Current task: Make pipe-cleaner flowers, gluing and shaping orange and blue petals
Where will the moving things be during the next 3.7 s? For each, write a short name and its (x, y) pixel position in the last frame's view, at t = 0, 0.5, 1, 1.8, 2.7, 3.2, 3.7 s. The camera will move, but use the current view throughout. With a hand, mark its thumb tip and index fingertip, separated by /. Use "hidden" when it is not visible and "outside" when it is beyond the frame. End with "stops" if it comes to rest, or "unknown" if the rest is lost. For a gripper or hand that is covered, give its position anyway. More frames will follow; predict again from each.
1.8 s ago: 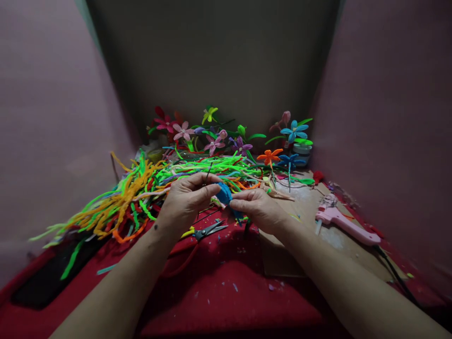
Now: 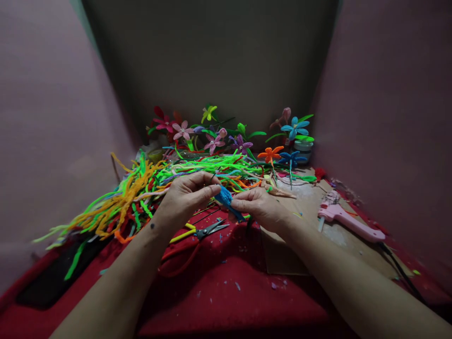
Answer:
blue pipe-cleaner flower bud: (224, 196) (222, 201) (243, 172) (245, 171) (242, 175) (247, 171) (251, 169)
thin dark wire: (213, 179) (213, 183) (217, 178) (228, 192) (215, 181) (220, 183) (231, 192)
left hand: (221, 188)/(219, 188) (224, 192)/(222, 194) (219, 182)/(220, 188) (229, 195)/(229, 199) (214, 181)/(215, 191) (222, 190)/(226, 197) (227, 199)/(233, 198)
right hand: (231, 205)/(232, 218) (226, 213)/(230, 223) (242, 182)/(239, 186) (243, 184)/(238, 182) (242, 188)/(235, 190) (244, 184)/(239, 182) (246, 180)/(243, 177)

